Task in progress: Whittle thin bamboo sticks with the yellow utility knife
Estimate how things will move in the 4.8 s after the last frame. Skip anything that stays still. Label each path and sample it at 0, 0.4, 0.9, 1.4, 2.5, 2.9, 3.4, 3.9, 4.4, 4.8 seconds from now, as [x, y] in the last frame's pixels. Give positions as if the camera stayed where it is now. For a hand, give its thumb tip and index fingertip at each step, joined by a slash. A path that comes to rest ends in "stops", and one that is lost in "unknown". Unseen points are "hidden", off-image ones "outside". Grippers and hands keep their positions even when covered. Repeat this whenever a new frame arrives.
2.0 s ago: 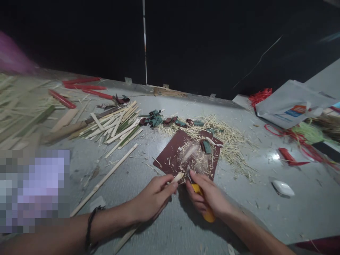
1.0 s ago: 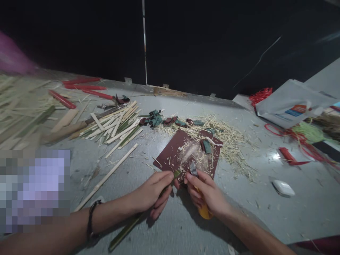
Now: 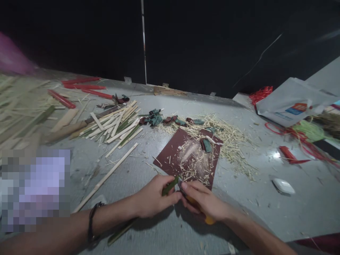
yellow utility knife: [194, 203] [194, 205] [192, 205] [197, 205] [195, 204] [192, 206] [199, 197] [195, 204] [193, 204] [196, 203]
left hand: [182, 194]/[173, 197] [186, 195]/[176, 201] [185, 190]/[173, 201] [186, 188]/[175, 200] [187, 192]/[177, 203] [185, 187]/[174, 202] [184, 182]/[170, 199] [188, 194]/[174, 204] [186, 188]/[174, 206] [187, 194]/[171, 200]
right hand: [182, 183]/[184, 206] [180, 183]/[184, 206] [183, 182]/[185, 204] [184, 181]/[184, 204] [182, 181]/[186, 202] [184, 181]/[183, 200] [189, 175]/[191, 195] [183, 183]/[187, 203] [184, 178]/[184, 197] [184, 182]/[189, 201]

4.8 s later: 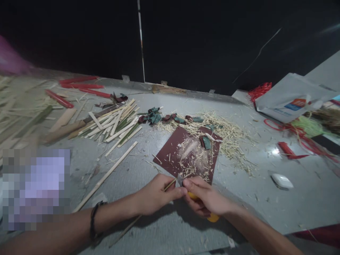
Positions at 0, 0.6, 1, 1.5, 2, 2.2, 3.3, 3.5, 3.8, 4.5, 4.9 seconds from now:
yellow utility knife: [196, 199] [194, 202] [193, 201] [199, 195] [197, 200] [199, 190] [195, 198] [195, 197] [194, 193] [195, 198] [195, 192]
left hand: [187, 191]/[171, 196] [187, 189]/[178, 206] [188, 185]/[177, 204] [188, 187]/[172, 198] [187, 186]/[172, 199] [187, 183]/[171, 195] [187, 185]/[169, 195] [187, 184]/[172, 196] [185, 179]/[176, 195] [187, 185]/[170, 196] [186, 179]/[175, 196]
right hand: [184, 179]/[189, 197] [181, 177]/[184, 197] [185, 179]/[185, 197] [186, 173]/[191, 194] [181, 176]/[186, 196] [188, 166]/[190, 184] [180, 175]/[186, 194] [179, 174]/[186, 194] [181, 169]/[185, 189] [180, 175]/[187, 195] [185, 167]/[187, 186]

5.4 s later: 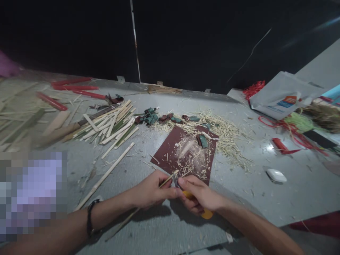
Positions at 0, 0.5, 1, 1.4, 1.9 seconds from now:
left hand: [183, 193]/[171, 199] [185, 184]/[171, 201] [186, 183]/[173, 201] [187, 184]/[175, 202] [185, 182]/[177, 201]

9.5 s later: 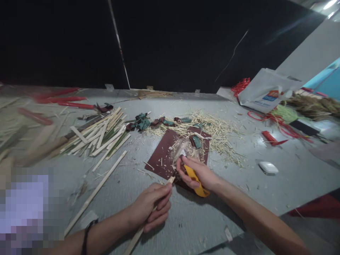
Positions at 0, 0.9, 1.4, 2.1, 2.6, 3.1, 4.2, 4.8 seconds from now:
yellow utility knife: [192, 175] [190, 197] [187, 202] [182, 203] [182, 202] [180, 204] [187, 196] [184, 199]
left hand: [172, 184]/[161, 208] [179, 193]/[177, 211] [180, 192]/[174, 213] [178, 188]/[171, 210] [177, 186]/[172, 211] [180, 185]/[169, 211] [180, 188]/[170, 213] [180, 188]/[172, 211]
right hand: [182, 158]/[179, 169] [175, 186]/[183, 205] [174, 184]/[178, 203] [173, 182]/[173, 203] [172, 183]/[173, 200] [173, 182]/[173, 200] [175, 180]/[180, 197] [174, 181]/[178, 197]

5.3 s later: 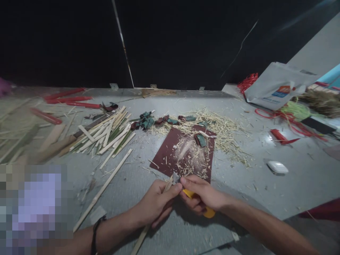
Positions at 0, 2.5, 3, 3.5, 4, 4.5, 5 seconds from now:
left hand: [183, 184]/[173, 211] [179, 179]/[161, 205] [179, 179]/[162, 205] unknown

